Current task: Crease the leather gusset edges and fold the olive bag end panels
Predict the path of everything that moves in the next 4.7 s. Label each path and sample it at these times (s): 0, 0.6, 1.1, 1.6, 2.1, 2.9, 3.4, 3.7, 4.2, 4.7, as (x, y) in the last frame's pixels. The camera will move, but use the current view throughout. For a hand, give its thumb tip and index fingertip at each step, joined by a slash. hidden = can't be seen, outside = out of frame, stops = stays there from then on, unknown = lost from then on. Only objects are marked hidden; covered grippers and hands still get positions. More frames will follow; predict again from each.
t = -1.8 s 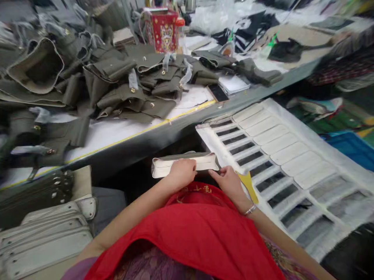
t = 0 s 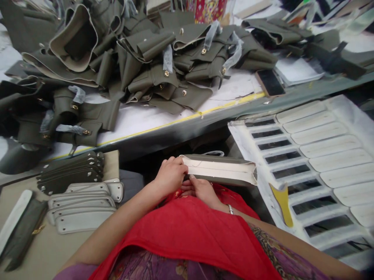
olive bag body with white base insert: (217, 170) (217, 173) (224, 176) (220, 175) (227, 178) (228, 177) (224, 180) (223, 178) (221, 176) (218, 177)
yellow plastic creasing tool: (283, 202) (290, 206) (287, 206) (281, 202) (277, 181) (258, 173) (256, 173) (250, 169) (290, 168) (262, 189)
left hand: (185, 172)/(185, 175) (222, 185)/(226, 164) (236, 190)/(239, 166) (241, 192)/(245, 165) (274, 168)/(258, 169) (260, 163)/(252, 169) (251, 166)/(242, 173) (240, 165)/(234, 169) (254, 200)/(251, 163) (252, 191)/(255, 163)
right hand: (189, 175)/(184, 184) (297, 217)/(299, 213) (288, 210)/(292, 209) (281, 203)/(281, 203) (292, 184)/(281, 172) (256, 160)/(258, 166) (250, 163)/(253, 166) (239, 160)/(243, 162) (283, 156)/(287, 161) (276, 182)/(271, 185)

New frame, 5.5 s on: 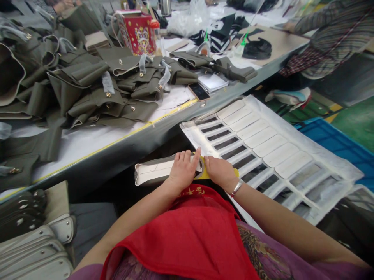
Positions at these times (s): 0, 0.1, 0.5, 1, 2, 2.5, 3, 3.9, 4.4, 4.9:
yellow plastic creasing tool: (209, 170) (210, 170) (209, 171) (204, 167) (218, 150) (224, 146) (190, 150) (141, 153) (142, 154) (154, 165)
left hand: (194, 165)/(199, 148) (193, 164)/(199, 148) (193, 166)/(199, 149) (199, 180)/(195, 148) (201, 175)/(194, 152) (201, 175)/(195, 153) (202, 178)/(196, 160) (120, 171)/(142, 167) (129, 170)/(143, 172) (133, 166)/(142, 165)
right hand: (206, 162)/(206, 160) (206, 161)/(206, 161) (205, 159)/(208, 163) (202, 159)/(204, 160) (223, 134)/(211, 148) (229, 130)/(217, 142) (186, 131)/(187, 149) (123, 165)/(136, 159) (126, 168)/(137, 162) (134, 164)/(148, 165)

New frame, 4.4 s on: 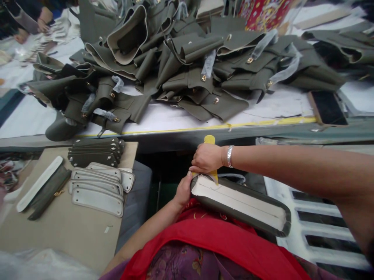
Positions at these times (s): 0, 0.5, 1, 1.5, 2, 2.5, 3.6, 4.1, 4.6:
olive bag body with white base insert: (238, 205) (239, 205) (237, 199) (233, 202) (238, 205) (236, 199) (238, 197) (243, 204) (243, 204)
yellow plastic creasing tool: (210, 163) (218, 184) (227, 188) (250, 190) (213, 215) (190, 200) (178, 196) (227, 202) (297, 232)
left hand: (190, 171)/(199, 177) (197, 172)/(203, 173) (203, 174)/(206, 170) (185, 171)/(191, 168) (185, 163)/(205, 167) (184, 161)/(202, 164) (218, 176)/(217, 167) (198, 155)/(205, 158) (202, 175)/(202, 166)
right hand: (190, 169)/(199, 166) (199, 169)/(209, 175) (203, 170)/(215, 175) (240, 178)/(244, 189) (209, 222)/(205, 216) (190, 197)/(187, 194) (193, 191)/(188, 189) (248, 216)/(237, 215) (303, 228)/(296, 232)

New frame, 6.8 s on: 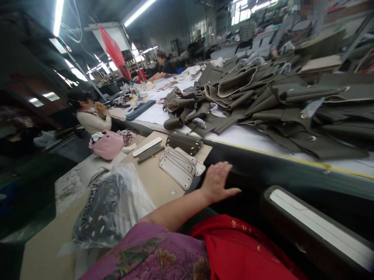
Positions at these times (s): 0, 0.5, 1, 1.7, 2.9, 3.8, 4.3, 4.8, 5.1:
olive oblong panel with metal studs: (175, 172) (162, 166) (243, 192) (321, 236) (314, 233) (331, 246) (338, 247) stops
left hand: (238, 192)/(229, 167) (156, 161)/(156, 161) (232, 177)/(232, 171) (296, 198)/(280, 199) outside outside (287, 191)/(273, 193) stops

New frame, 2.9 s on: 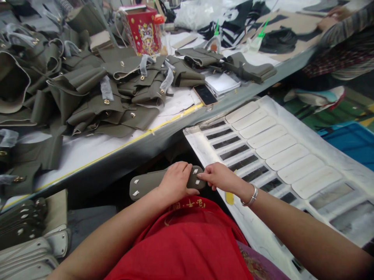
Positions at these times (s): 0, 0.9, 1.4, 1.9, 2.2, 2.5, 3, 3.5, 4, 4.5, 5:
olive oblong panel with metal studs: (167, 184) (169, 181) (156, 182) (153, 182) (158, 180) (157, 180) (147, 186) (143, 188) (141, 185) (146, 182) (152, 182)
left hand: (198, 193)/(193, 167) (198, 191)/(191, 168) (129, 183)/(126, 191) (129, 182)/(129, 191) (129, 182)/(128, 191) (129, 183)/(128, 191) (131, 185)/(124, 193) (129, 187)/(124, 193) (129, 187)/(124, 192) (131, 187)/(126, 185) (152, 203)/(153, 171)

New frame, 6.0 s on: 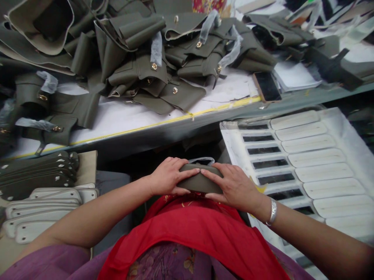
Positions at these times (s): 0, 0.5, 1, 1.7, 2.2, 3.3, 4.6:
olive bag body with white base insert: hidden hidden (200, 192) (208, 195) (207, 196) (199, 191) (210, 193)
olive oblong panel with metal studs: (199, 178) (200, 178) (202, 179) (210, 181) (205, 182) (199, 180) (205, 181)
left hand: (190, 193)/(199, 170) (192, 194)/(201, 172) (184, 177)/(187, 159) (168, 172)/(169, 163) (166, 176)/(167, 162) (170, 194)/(169, 162) (167, 190)/(166, 162)
right hand: (208, 194)/(203, 169) (206, 195)/(207, 165) (223, 179)/(221, 164) (244, 179)/(239, 172) (207, 171)/(202, 164) (199, 185)/(199, 164) (233, 188)/(229, 176)

